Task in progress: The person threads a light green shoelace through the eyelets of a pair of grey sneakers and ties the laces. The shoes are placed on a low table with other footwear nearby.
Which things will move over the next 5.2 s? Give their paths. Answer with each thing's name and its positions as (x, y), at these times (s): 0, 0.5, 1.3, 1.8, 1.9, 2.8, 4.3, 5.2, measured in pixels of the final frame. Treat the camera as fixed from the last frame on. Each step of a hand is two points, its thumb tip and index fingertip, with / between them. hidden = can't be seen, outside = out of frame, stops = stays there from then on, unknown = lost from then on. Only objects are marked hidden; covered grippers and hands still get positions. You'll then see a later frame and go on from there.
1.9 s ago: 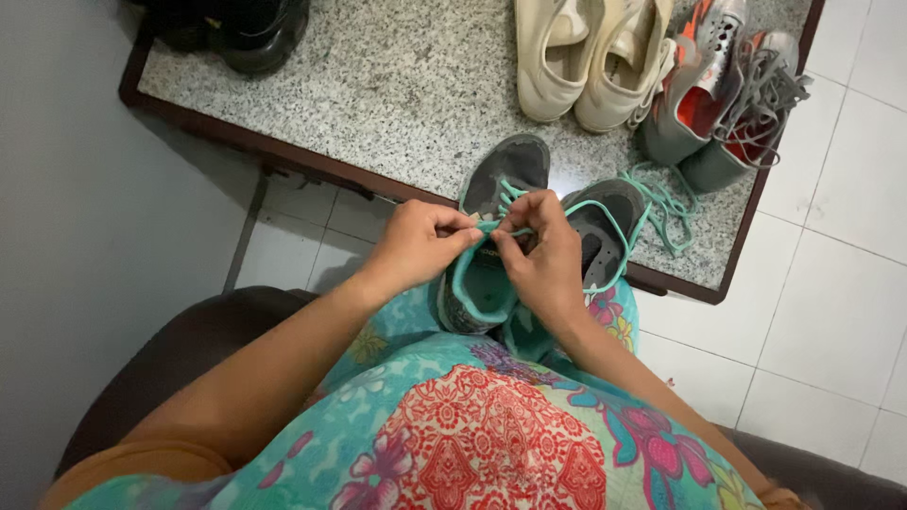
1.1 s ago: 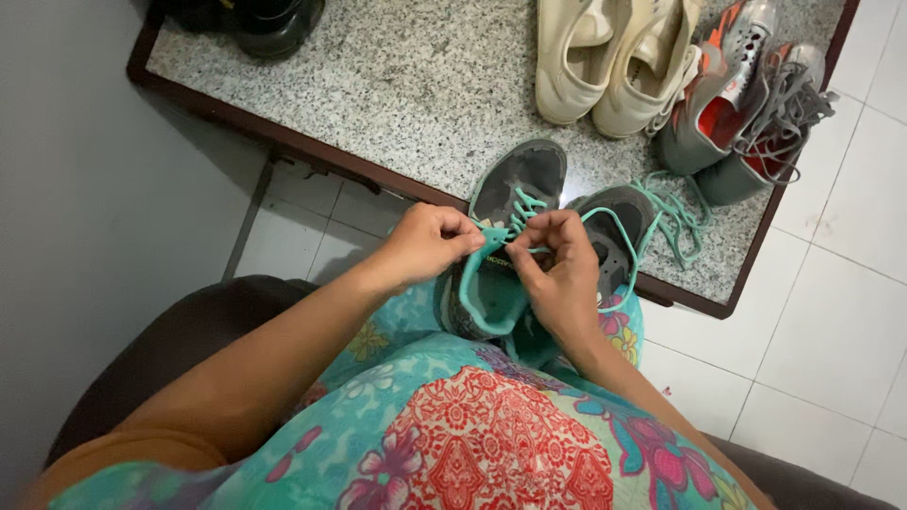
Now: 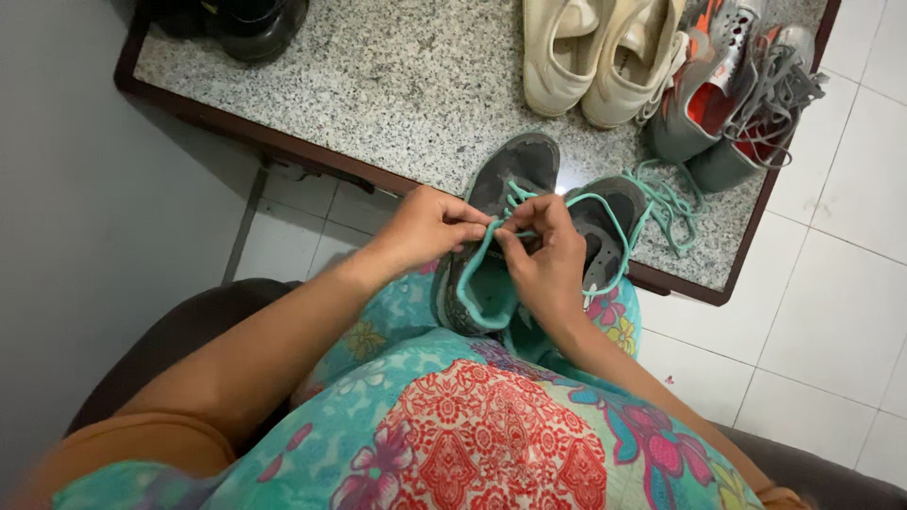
grey sneaker with teal lining: (496, 234) (495, 236) (497, 238) (495, 232) (497, 235) (500, 240) (526, 273) (526, 273)
light green shoelace: (513, 207) (516, 206) (496, 211) (510, 207) (512, 210) (511, 223) (621, 193) (536, 224)
left hand: (481, 231)/(486, 223) (474, 221)/(476, 236) (382, 102)/(380, 116) (481, 238)/(481, 226) (478, 238)/(474, 231) (471, 231)/(474, 225) (602, 227)/(627, 79) (516, 228)/(532, 227)
right hand: (501, 229)/(522, 215) (492, 238)/(506, 234) (479, 242)/(501, 229) (476, 263)/(498, 228) (475, 261)/(498, 232) (538, 224)/(532, 217) (610, 191)/(594, 181) (549, 221)/(552, 208)

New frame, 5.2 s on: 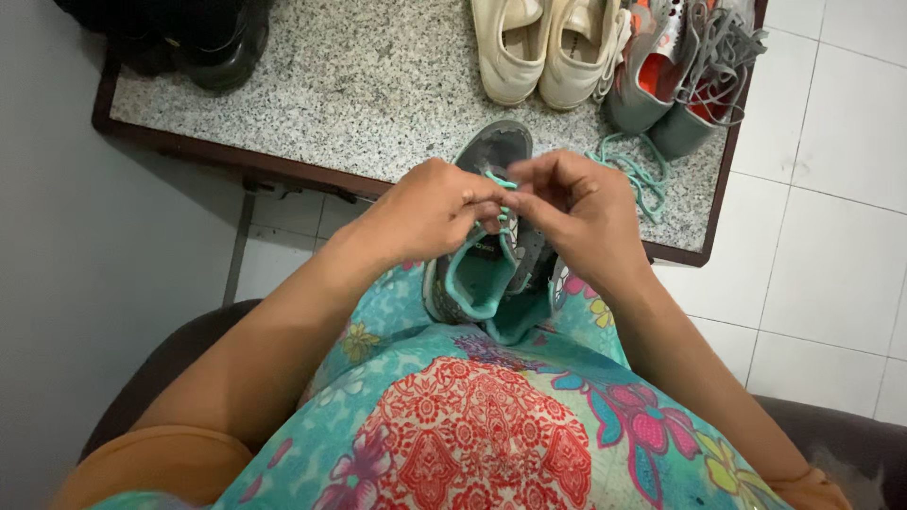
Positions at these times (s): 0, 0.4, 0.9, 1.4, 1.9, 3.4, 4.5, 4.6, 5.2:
grey sneaker with teal lining: (479, 238) (482, 217) (487, 213) (486, 211) (485, 212) (483, 213) (478, 225) stops
left hand: (484, 212)/(501, 209) (488, 249)/(498, 237) (499, 234)/(494, 235) (502, 238)/(493, 239) (504, 236)/(496, 235) (500, 238)/(493, 235) (473, 245)/(494, 218) (473, 241)/(490, 214) (467, 233)/(484, 209)
right hand: (514, 200)/(516, 187) (497, 262)/(522, 244) (514, 244)/(521, 247) (516, 246)/(522, 234) (516, 244)/(519, 234) (517, 248)/(506, 241) (870, 123)/(847, 133) (695, 162)/(691, 154) (584, 213)/(592, 205)

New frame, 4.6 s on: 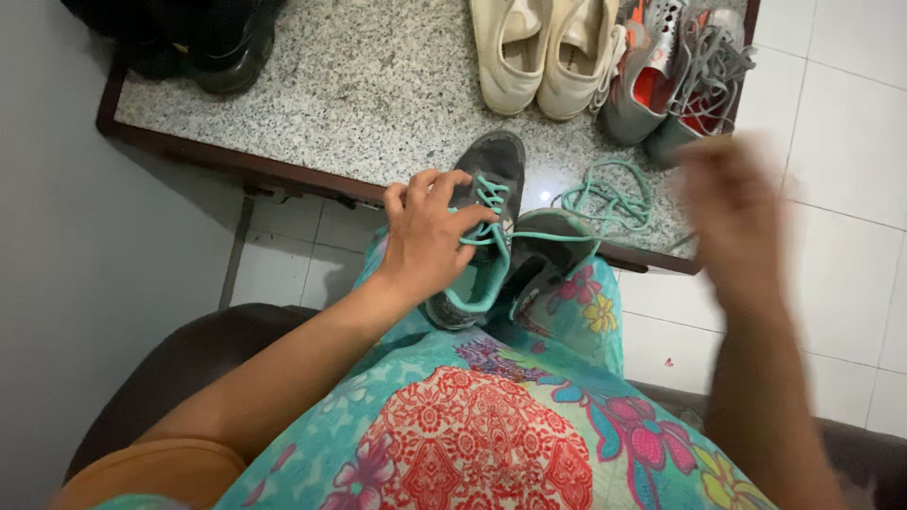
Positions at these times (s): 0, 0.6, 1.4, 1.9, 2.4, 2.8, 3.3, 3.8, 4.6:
grey sneaker with teal lining: (478, 229) (474, 228) (477, 228) (477, 228) (480, 225) (487, 253) stops
grey sneaker with teal lining: (546, 265) (546, 265) (569, 223) (577, 228) stops
light green shoelace: (496, 215) (492, 207) (490, 207) (494, 208) (490, 205) (497, 201) (491, 208) (506, 178) (513, 200)
left hand: (475, 246)/(492, 220) (470, 238)/(486, 215) (467, 238)/(482, 215) (474, 247)/(470, 201) (460, 241)/(441, 223) (387, 109)/(354, 85) (481, 204)/(474, 212) (501, 223)/(507, 209) (501, 210)/(508, 197)
right hand: (691, 171)/(687, 163) (584, 220)/(592, 212) (580, 139)/(589, 148) (633, 120)/(615, 126) (695, 181)/(666, 190) (664, 190)/(672, 115) (513, 241)/(509, 234) (503, 199)/(491, 194) (529, 209)/(510, 167)

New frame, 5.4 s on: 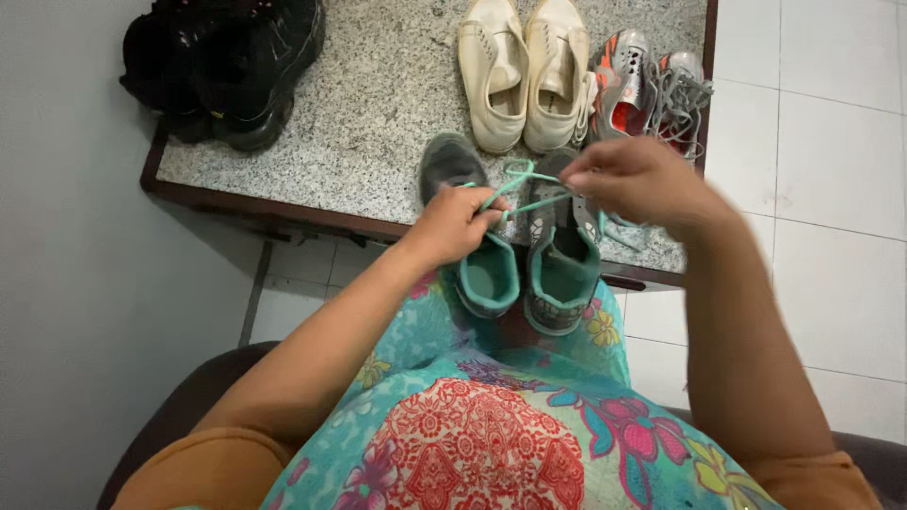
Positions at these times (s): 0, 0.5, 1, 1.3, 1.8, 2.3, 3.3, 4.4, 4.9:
light green shoelace: (510, 191) (497, 217) (478, 222) (476, 220) (474, 220) (473, 217) (469, 208) (471, 207) (473, 217)
left hand: (497, 215)/(502, 207) (499, 227)/(503, 217) (447, 238)/(453, 227) (465, 238)/(465, 224) (405, 211)/(392, 232) (447, 246)/(436, 249) (471, 211)/(477, 212) (471, 238)/(465, 225) (455, 242)/(453, 242)
right hand: (577, 186)/(570, 186) (520, 236)/(516, 214) (512, 265)/(520, 260) (489, 255)/(503, 259) (517, 226)/(512, 239) (517, 174)/(512, 204) (479, 212)/(482, 207) (489, 204)/(495, 179) (504, 192)/(499, 163)

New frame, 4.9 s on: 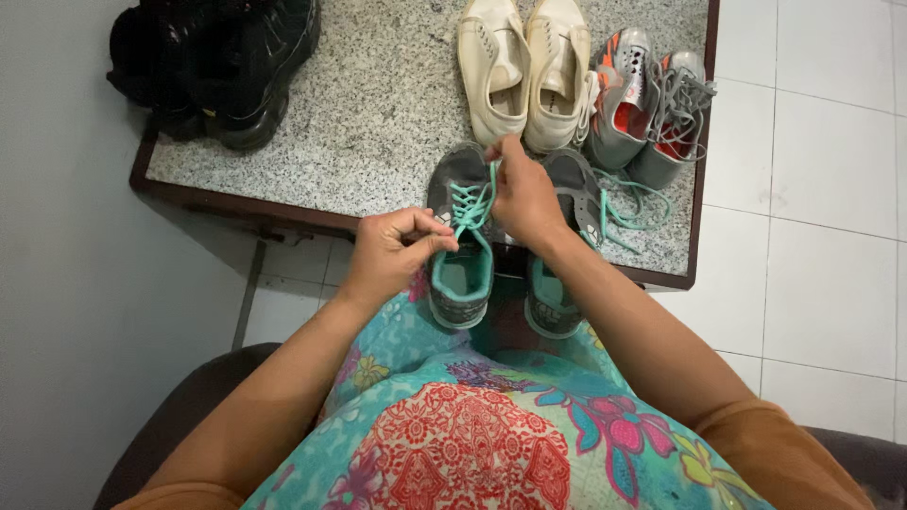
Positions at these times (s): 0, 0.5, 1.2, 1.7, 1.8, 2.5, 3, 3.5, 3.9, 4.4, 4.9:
grey sneaker with teal lining: (461, 237) (461, 237) (442, 221) (439, 201) stops
grey sneaker with teal lining: (564, 241) (564, 241) (564, 241) (564, 241) (564, 241) (545, 232) (545, 232) (565, 228) (565, 228) (538, 249) (535, 248)
light green shoelace: (469, 213) (469, 223) (450, 195) stops
light green shoelace: (632, 208) (632, 208) (632, 208) (632, 208) (632, 208) (632, 208) (629, 205) (642, 231) (643, 225) (640, 255) (676, 238)
left hand: (450, 239)/(448, 239) (441, 268)/(425, 234) (428, 269)/(415, 223) (426, 238)/(408, 170) (463, 257)/(472, 199) (516, 255)/(525, 203) (517, 253)/(530, 202) (610, 233)/(617, 208) (606, 225)/(606, 206) (529, 228)/(531, 209) (536, 222)/(526, 218)
right hand: (502, 187)/(497, 157) (505, 210)/(513, 151) (458, 269)/(472, 213) (516, 265)/(533, 210) (567, 267)/(595, 225) (567, 252)/(572, 235) (663, 221)/(661, 227) (626, 226)/(621, 217) (716, 172)/(693, 174) (617, 222)/(610, 213) (569, 214)/(572, 210)

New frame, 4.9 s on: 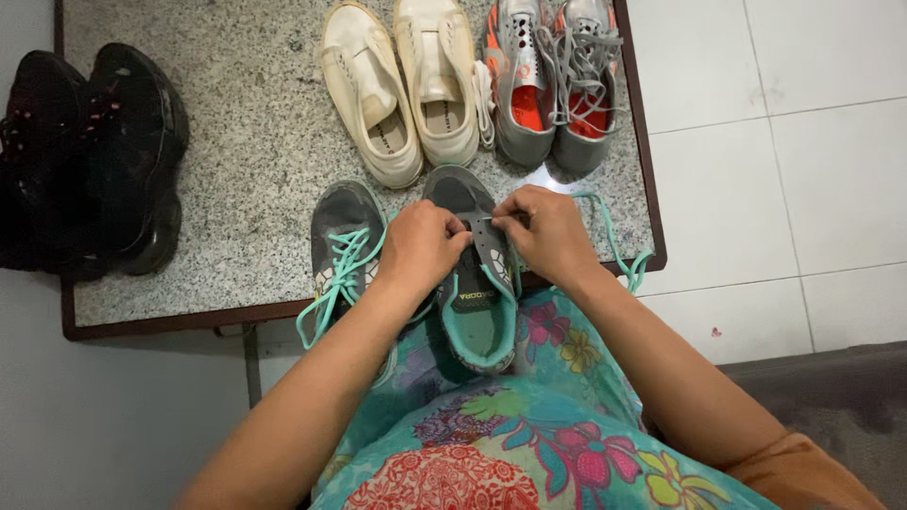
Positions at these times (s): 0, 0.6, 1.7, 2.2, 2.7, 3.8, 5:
light green shoelace: (609, 234) (620, 228) (605, 216) (607, 223) (605, 222) (617, 224) (618, 215)
left hand: (469, 237)/(459, 233) (473, 229)/(469, 223) (467, 227)/(464, 220) (466, 225)/(462, 205) (464, 218)/(460, 222) (464, 234)/(453, 231) (466, 232)/(455, 223)
right hand: (498, 221)/(502, 214) (498, 222)/(494, 212) (490, 219)/(483, 212) (490, 226)/(486, 211) (490, 216)/(485, 208) (493, 219)/(489, 215) (501, 213)/(498, 213)

